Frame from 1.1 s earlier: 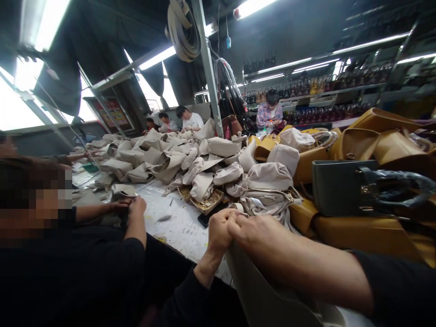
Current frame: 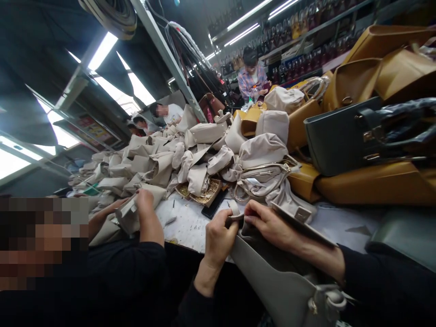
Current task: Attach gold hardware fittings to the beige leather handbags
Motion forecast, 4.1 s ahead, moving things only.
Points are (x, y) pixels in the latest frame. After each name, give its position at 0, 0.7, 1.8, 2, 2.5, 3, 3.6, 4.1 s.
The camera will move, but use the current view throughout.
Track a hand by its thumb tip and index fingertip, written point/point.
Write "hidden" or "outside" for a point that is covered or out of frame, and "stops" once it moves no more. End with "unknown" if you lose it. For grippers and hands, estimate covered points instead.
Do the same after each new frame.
beige leather handbag: (283, 272) (284, 267) (279, 258) (280, 258) (274, 256) stops
left hand: (234, 222)/(235, 217) (240, 209)/(240, 214) (240, 211)/(243, 217) (240, 211)/(242, 217) (239, 211)/(242, 217) (239, 211)/(242, 217) (239, 224)/(243, 218) (239, 225)/(241, 220)
right hand: (246, 218)/(249, 221) (248, 221)/(245, 226) (248, 219)/(243, 223) (247, 219)/(244, 223) (244, 218)/(246, 220) (245, 217)/(252, 212) (246, 218)/(249, 213) (247, 219)/(246, 214)

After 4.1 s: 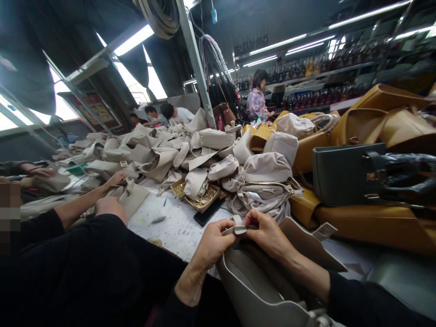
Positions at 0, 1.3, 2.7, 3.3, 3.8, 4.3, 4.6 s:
beige leather handbag: (269, 280) (268, 282) (266, 278) (271, 278) (265, 279) (251, 254) (232, 246)
left hand: (238, 238)/(240, 232) (236, 234)/(238, 228) (229, 240)/(232, 237) (233, 235)/(234, 233) (231, 236)/(229, 232) (235, 254)/(235, 247) (219, 239)/(221, 238)
right hand: (246, 233)/(246, 228) (248, 234)/(246, 232) (244, 239)/(242, 235) (246, 239)/(239, 233) (238, 252)/(234, 259) (221, 200)/(216, 207) (211, 192)/(213, 195)

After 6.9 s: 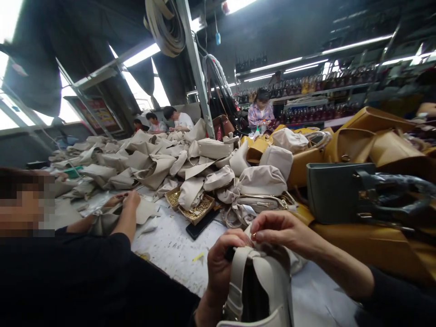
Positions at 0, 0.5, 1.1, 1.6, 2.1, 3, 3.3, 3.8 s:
beige leather handbag: (259, 289) (280, 294) (277, 294) (281, 301) (278, 300) (274, 298) (275, 301) (270, 305)
small gold fitting: (254, 238) (265, 244) hidden hidden hidden hidden hidden hidden
left hand: (249, 256)/(242, 252) (270, 261)/(259, 254) (267, 260)/(256, 254) (264, 264)/(252, 261) (265, 262)/(244, 261) (263, 260)/(245, 261) (266, 260)/(247, 262) (258, 255)/(242, 259)
right hand: (256, 238)/(253, 235) (265, 242)/(266, 248) (264, 250)/(264, 254) (255, 253)/(268, 267) (270, 256)/(263, 259) (267, 256)/(264, 262) (262, 256)/(265, 264) (250, 249)/(267, 257)

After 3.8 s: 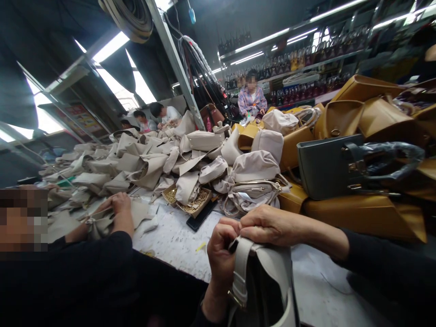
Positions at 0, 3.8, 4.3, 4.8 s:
beige leather handbag: (232, 146) (221, 137) (214, 144) (224, 291)
right hand: (241, 235)/(259, 240) (232, 122)/(234, 110) (239, 108)/(242, 103) (243, 254)/(237, 228)

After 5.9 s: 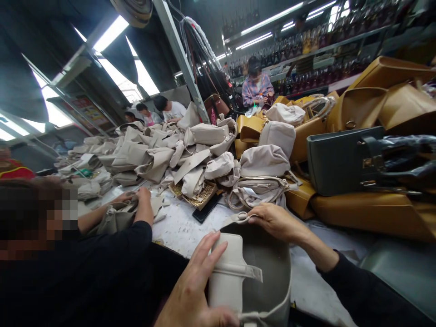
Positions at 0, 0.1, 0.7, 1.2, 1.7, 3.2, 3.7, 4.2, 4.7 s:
beige leather handbag: (249, 272) (251, 268) (250, 249) (245, 263) (250, 263) (255, 257) (256, 262) (250, 271) (253, 270)
beige zippered inner pouch: (259, 193) (259, 193) (259, 193) (259, 193) (259, 193) (256, 194) (253, 187) (277, 235) (263, 249)
left hand: (235, 318)/(226, 248) (235, 303)/(235, 256) (221, 245)/(232, 243) (214, 236)/(214, 242) (237, 231)/(245, 219) (245, 215)/(248, 214) (243, 215)/(247, 213) (243, 214)/(247, 214) (239, 223)/(242, 206)
right hand: (248, 220)/(247, 224) (247, 213)/(250, 224) (245, 204)/(247, 215) (247, 210)/(245, 218) (253, 208)/(249, 216) (287, 195)/(282, 188) (275, 175)/(276, 174) (288, 165)/(297, 160) (251, 209)/(251, 204)

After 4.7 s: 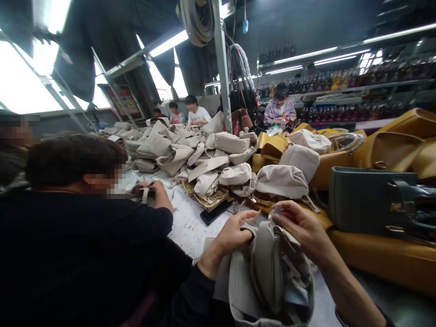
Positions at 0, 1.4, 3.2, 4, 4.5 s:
beige leather handbag: (262, 282) (221, 254) (239, 256) (255, 264) (261, 270)
beige zippered inner pouch: (274, 263) hidden (247, 257) (267, 268) (283, 278)
small gold fitting: hidden hidden hidden (273, 201) (275, 234)
left hand: (253, 231)/(259, 216) (249, 239)/(247, 237) (236, 221)/(239, 225) (250, 222)/(250, 219) (264, 231)/(263, 233)
right hand: (272, 218)/(271, 215) (212, 197)/(214, 193) (220, 179)/(222, 179) (277, 200)/(275, 199) (278, 231)/(276, 232)

